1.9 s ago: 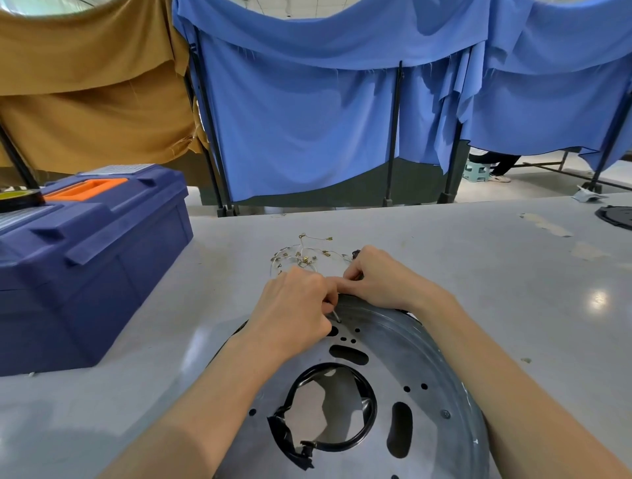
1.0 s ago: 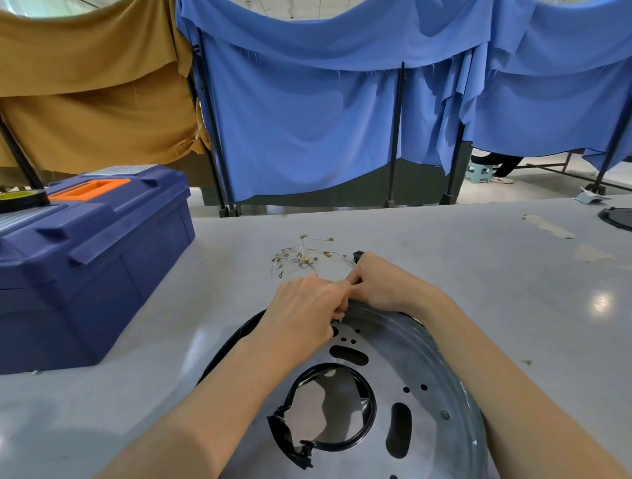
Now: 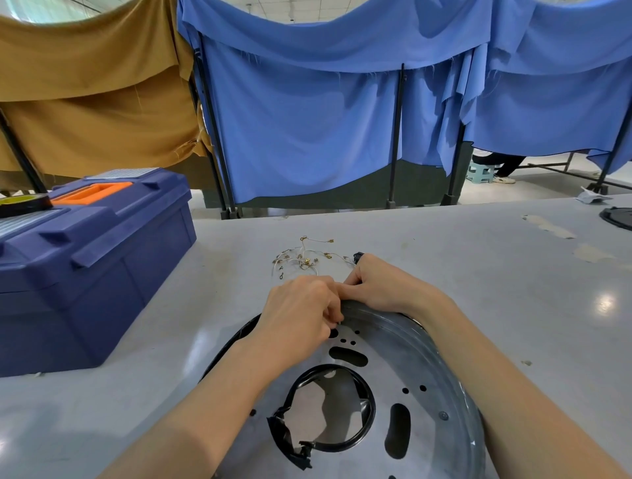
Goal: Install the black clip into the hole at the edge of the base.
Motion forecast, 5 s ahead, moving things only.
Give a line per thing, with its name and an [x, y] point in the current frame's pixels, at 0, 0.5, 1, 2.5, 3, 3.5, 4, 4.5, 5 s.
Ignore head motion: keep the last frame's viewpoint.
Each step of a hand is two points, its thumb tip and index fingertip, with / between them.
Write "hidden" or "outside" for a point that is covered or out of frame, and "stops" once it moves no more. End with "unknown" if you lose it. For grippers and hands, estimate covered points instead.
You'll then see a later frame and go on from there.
round black base with perforated metal plate: [339, 406] [338, 406] [336, 408] [335, 406] [334, 408] [279, 381] [265, 365] [258, 349] [257, 343]
green-handled screwdriver: hidden hidden hidden [410, 314] [415, 312] [414, 316] [412, 317] [412, 318] [449, 305]
left hand: [330, 314]/[341, 315] [331, 313]/[346, 310] [337, 316]/[342, 316] [330, 326]/[342, 319] [308, 311]/[300, 310] [321, 290]/[323, 273] [294, 287]/[290, 263] [320, 308]/[327, 293] [328, 315]/[339, 298]
right hand: [324, 286]/[362, 303] [321, 285]/[360, 306] [332, 286]/[366, 308] [322, 287]/[360, 308] [334, 297]/[359, 319] [354, 299]/[347, 304] [352, 292]/[357, 303] [355, 295]/[358, 317] [386, 296]/[384, 297]

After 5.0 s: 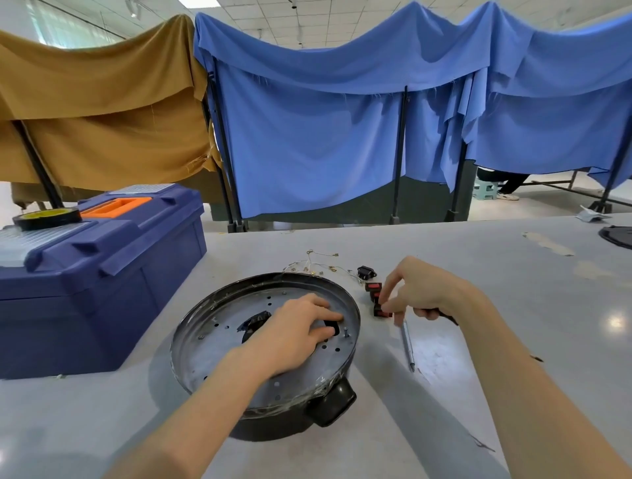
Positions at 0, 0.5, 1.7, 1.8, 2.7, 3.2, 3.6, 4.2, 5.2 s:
round black base with perforated metal plate: [266, 351] [266, 352] [266, 350] [266, 351] [266, 350] [267, 351] [266, 350] [256, 338] [263, 300]
green-handled screwdriver: [448, 317] hidden hidden hidden hidden hidden hidden hidden [395, 258]
left hand: [333, 325]/[344, 309] [332, 323]/[343, 307] [363, 430]/[358, 316] [356, 430]/[359, 312] [343, 429]/[353, 321] [339, 428]/[350, 326] [347, 417]/[359, 320] [337, 383]/[343, 312] [215, 275]/[243, 238]
right hand: [388, 308]/[387, 308] [397, 322]/[401, 313] [377, 339]/[372, 339] [376, 341]/[371, 343] [375, 348]/[372, 334] [377, 349]/[374, 339] [380, 349]/[377, 338] [385, 332]/[380, 329] [358, 256]/[356, 255]

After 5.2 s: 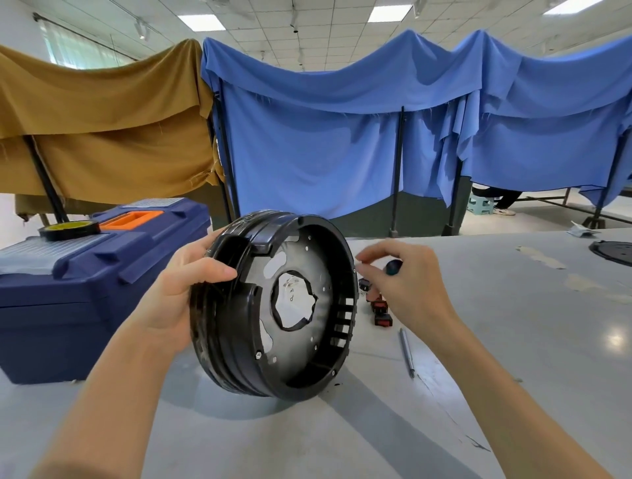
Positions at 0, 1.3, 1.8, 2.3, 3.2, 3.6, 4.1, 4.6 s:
round black base with perforated metal plate: [276, 304] [290, 305] [291, 306] [279, 301] [275, 343] [267, 347] [273, 356] [276, 360]
green-handled screwdriver: [394, 268] [376, 229] [377, 230] [389, 232] [457, 335] [456, 350] [447, 357] [445, 342]
left hand: [234, 281]/[259, 248] [265, 276]/[289, 233] [267, 279]/[292, 233] [276, 286]/[297, 227] [322, 368]/[344, 292] [326, 403]/[349, 327] [346, 331]/[355, 316] [355, 355]/[367, 339]
right hand: [360, 266]/[358, 265] [334, 234]/[340, 234] [338, 229]/[342, 230] [347, 235]/[352, 223] [354, 320]/[358, 278] [353, 339]/[357, 287] [362, 356]/[351, 307] [357, 371]/[344, 322]

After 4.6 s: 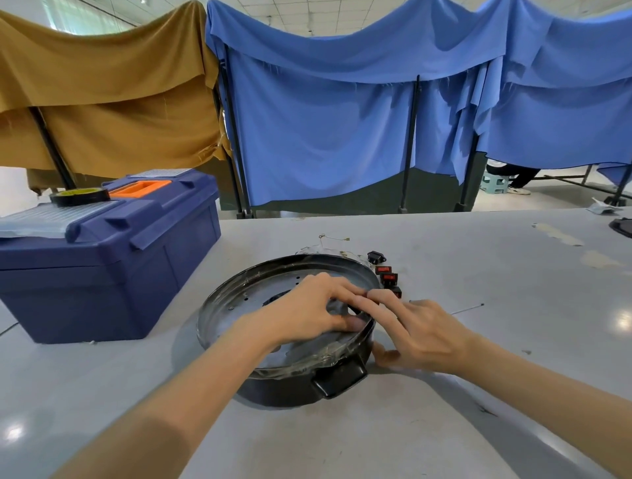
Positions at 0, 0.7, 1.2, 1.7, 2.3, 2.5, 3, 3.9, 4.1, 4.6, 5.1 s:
round black base with perforated metal plate: [286, 326] [292, 332] [294, 333] [293, 336] [315, 339] [320, 336] [320, 359] stops
green-handled screwdriver: [457, 312] [461, 309] [488, 304] [420, 244] [412, 255] [417, 254] [417, 257] [396, 255] [396, 254] [386, 249] [399, 248]
left hand: [365, 323]/[377, 308] [369, 338]/[380, 319] [371, 339]/[376, 314] [373, 341]/[375, 320] [397, 323]/[374, 316] [402, 317]/[371, 316] [406, 322]/[374, 314] [406, 320]/[380, 311] [407, 321]/[380, 305] [396, 251]/[394, 251] [400, 256]/[397, 255]
right hand: [366, 339]/[354, 291] [381, 328]/[381, 323] [388, 305]/[386, 271] [461, 143]/[436, 191] [431, 171]/[416, 211] [441, 172]/[424, 209] [439, 176]/[423, 210] [392, 206]/[369, 219] [383, 221]/[370, 206] [346, 214]/[396, 234] [381, 210]/[412, 211]

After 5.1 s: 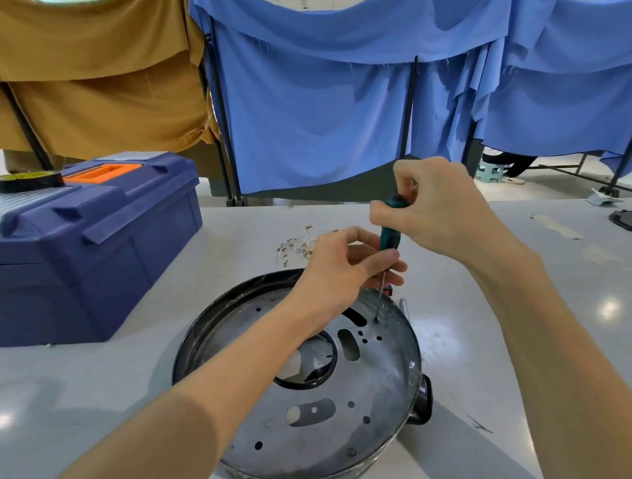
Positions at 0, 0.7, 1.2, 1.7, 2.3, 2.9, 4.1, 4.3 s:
green-handled screwdriver: [389, 245] [392, 251] [374, 245] [382, 250] [385, 251] [384, 255] [382, 246] [384, 252]
left hand: [390, 254]/[387, 252] [391, 262]/[400, 262] [377, 256]/[393, 259] [395, 256]/[403, 262] [396, 257]/[401, 260] [391, 260]/[402, 255] [375, 258]/[394, 267] [382, 258]/[395, 260]
right hand: [370, 202]/[405, 203] [370, 218]/[391, 228] [353, 216]/[377, 220] [354, 204]/[381, 219] [355, 193]/[398, 217] [397, 162]/[376, 218] [354, 173]/[376, 217] [386, 173]/[381, 216]

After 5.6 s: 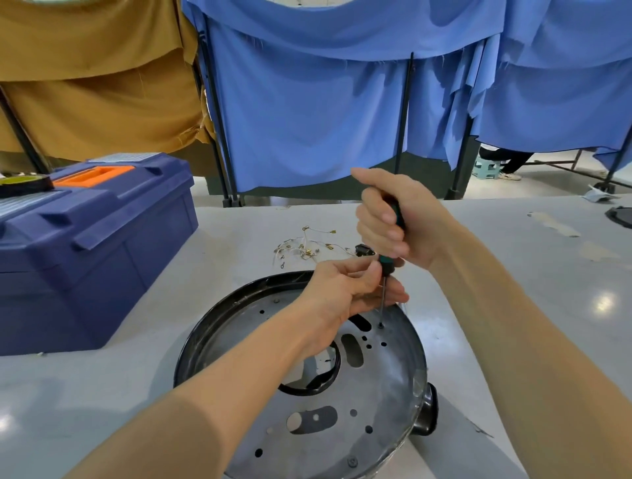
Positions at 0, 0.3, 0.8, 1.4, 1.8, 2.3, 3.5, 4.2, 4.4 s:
green-handled screwdriver: [387, 260] [381, 270] [384, 263] [381, 258] [377, 255] [389, 257] [386, 260] [384, 277] [384, 254]
left hand: [376, 265]/[393, 271] [380, 272]/[392, 266] [382, 275]/[393, 267] [375, 269]/[391, 274] [377, 270]/[391, 269] [384, 269]/[402, 271] [380, 264]/[398, 274] [387, 272]/[399, 266] [376, 264]/[396, 273]
right hand: [353, 174]/[383, 220] [383, 171]/[358, 220] [381, 180]/[372, 226] [350, 175]/[380, 219] [362, 181]/[361, 227] [378, 177]/[372, 222] [361, 168]/[387, 217] [405, 168]/[373, 225] [350, 172]/[371, 223]

